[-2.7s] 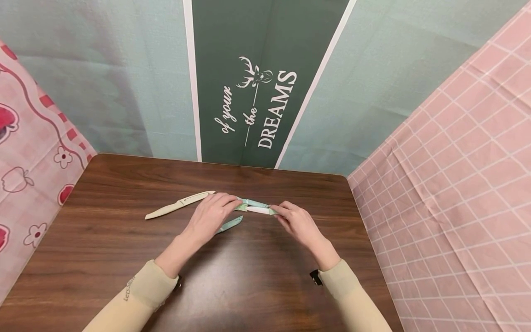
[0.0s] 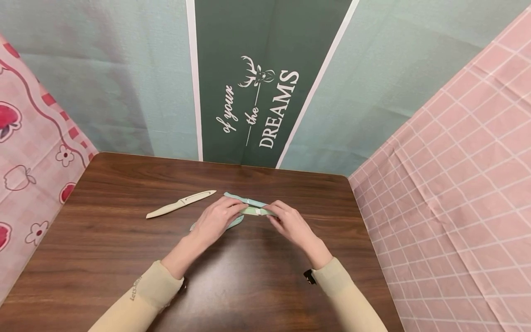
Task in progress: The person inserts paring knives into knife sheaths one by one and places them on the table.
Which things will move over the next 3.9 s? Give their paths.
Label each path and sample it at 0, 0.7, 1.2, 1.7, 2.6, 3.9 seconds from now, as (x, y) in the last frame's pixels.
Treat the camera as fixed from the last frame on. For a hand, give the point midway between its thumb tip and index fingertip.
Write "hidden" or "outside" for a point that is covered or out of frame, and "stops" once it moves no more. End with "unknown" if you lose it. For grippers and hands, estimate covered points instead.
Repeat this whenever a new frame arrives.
green paring knife with white blade: (263, 212) (263, 213) (266, 218) (269, 224) (274, 231) (275, 231)
light green knife sheath: (247, 211) (251, 212) (254, 218) (258, 222) (263, 229) (263, 229)
left hand: (248, 212) (251, 213) (254, 218) (258, 222) (262, 228) (262, 229)
right hand: (269, 215) (269, 216) (273, 221) (278, 227) (282, 233) (282, 233)

